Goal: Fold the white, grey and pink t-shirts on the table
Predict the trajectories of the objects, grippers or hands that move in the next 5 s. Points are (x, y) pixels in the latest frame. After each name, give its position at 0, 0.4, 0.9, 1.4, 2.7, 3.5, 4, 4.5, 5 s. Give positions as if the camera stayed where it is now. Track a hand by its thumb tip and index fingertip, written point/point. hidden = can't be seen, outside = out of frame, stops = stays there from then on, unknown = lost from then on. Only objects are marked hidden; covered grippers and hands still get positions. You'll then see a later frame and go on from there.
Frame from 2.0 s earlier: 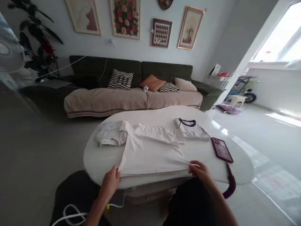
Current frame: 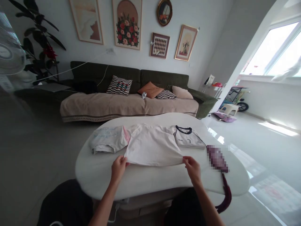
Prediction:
white t-shirt with cartoon print: (153, 144) (153, 151) stops
left hand: (127, 157)/(126, 157) (121, 173)/(122, 171) (122, 173)/(122, 178) (121, 179)/(123, 173) (125, 175)/(125, 175) (124, 172)/(123, 173) (124, 174)/(125, 173) (127, 173)/(128, 173) (122, 175)/(124, 175)
right hand: (185, 158)/(184, 158) (186, 173)/(185, 173) (184, 171)/(183, 169) (184, 172)/(183, 170) (184, 171)/(183, 170) (142, 173)/(140, 175) (145, 165)/(144, 167) (144, 164)/(143, 165) (142, 175)/(140, 177)

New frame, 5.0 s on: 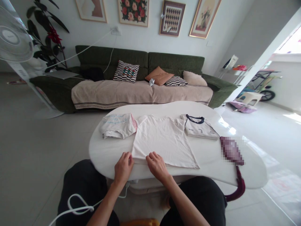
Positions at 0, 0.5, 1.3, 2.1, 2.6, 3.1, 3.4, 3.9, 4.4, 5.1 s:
left hand: (131, 159)/(133, 159) (132, 160)/(134, 159) (128, 164)/(132, 163) (146, 165)/(149, 153) (155, 173)/(154, 160) unknown
right hand: (150, 160)/(148, 162) (148, 162)/(148, 165) (149, 167)/(146, 167) (151, 162)/(146, 161) (149, 123)/(147, 124) (137, 119)/(138, 117) (139, 116)/(141, 115) (141, 117)/(141, 114) (132, 121)/(135, 119) (130, 121)/(131, 118)

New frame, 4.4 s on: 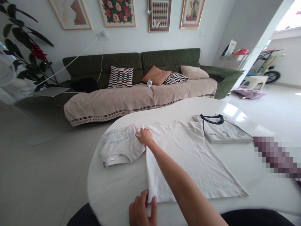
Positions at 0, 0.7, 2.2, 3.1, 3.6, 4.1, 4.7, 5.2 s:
left hand: (153, 197)/(150, 195) (153, 198)/(150, 199) (181, 200)/(186, 186) (181, 200)/(186, 186) (189, 205)/(187, 187) (188, 207)/(185, 186) (185, 206)/(187, 187) (184, 165)/(181, 152)
right hand: (137, 136)/(140, 132) (136, 137)/(136, 132) (176, 130)/(175, 125) (177, 132)/(175, 128) (154, 132)/(154, 127) (154, 130)/(156, 123) (186, 185)/(177, 169) (199, 190)/(194, 172)

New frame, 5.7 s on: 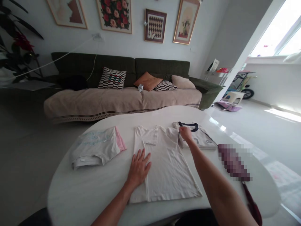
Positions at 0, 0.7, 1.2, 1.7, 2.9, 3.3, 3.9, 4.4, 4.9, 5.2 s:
white t-shirt with cartoon print: (161, 158) (161, 159) (158, 159) (154, 160) (157, 163) (157, 163) (153, 159) stops
right hand: (180, 130)/(179, 132) (184, 130)/(186, 129) unknown

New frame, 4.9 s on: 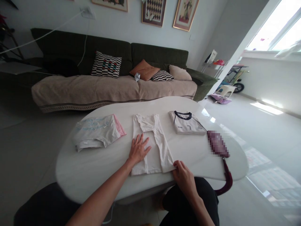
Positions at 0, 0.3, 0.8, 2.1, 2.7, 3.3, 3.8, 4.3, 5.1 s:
right hand: (177, 170)/(174, 167) (165, 155)/(167, 153) (151, 140)/(154, 144) (155, 131)/(155, 125) (169, 163)/(168, 153) (167, 164)/(167, 152) (159, 153)/(160, 142) (154, 154)/(158, 143) unknown

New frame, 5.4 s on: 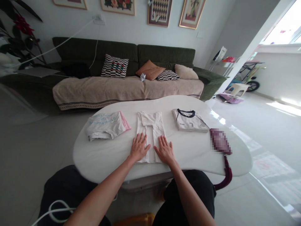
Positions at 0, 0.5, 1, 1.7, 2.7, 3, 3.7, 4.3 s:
white t-shirt with cartoon print: (151, 136) (151, 142) (151, 143) (151, 141) (151, 141) (151, 141) (151, 141) (152, 153)
left hand: (149, 145)/(147, 136) (148, 144)/(146, 135) (149, 137)/(147, 128) (148, 136)/(147, 127) (148, 136)/(146, 128) (148, 136)/(147, 127) (149, 150)/(147, 140) (132, 182)/(141, 182)

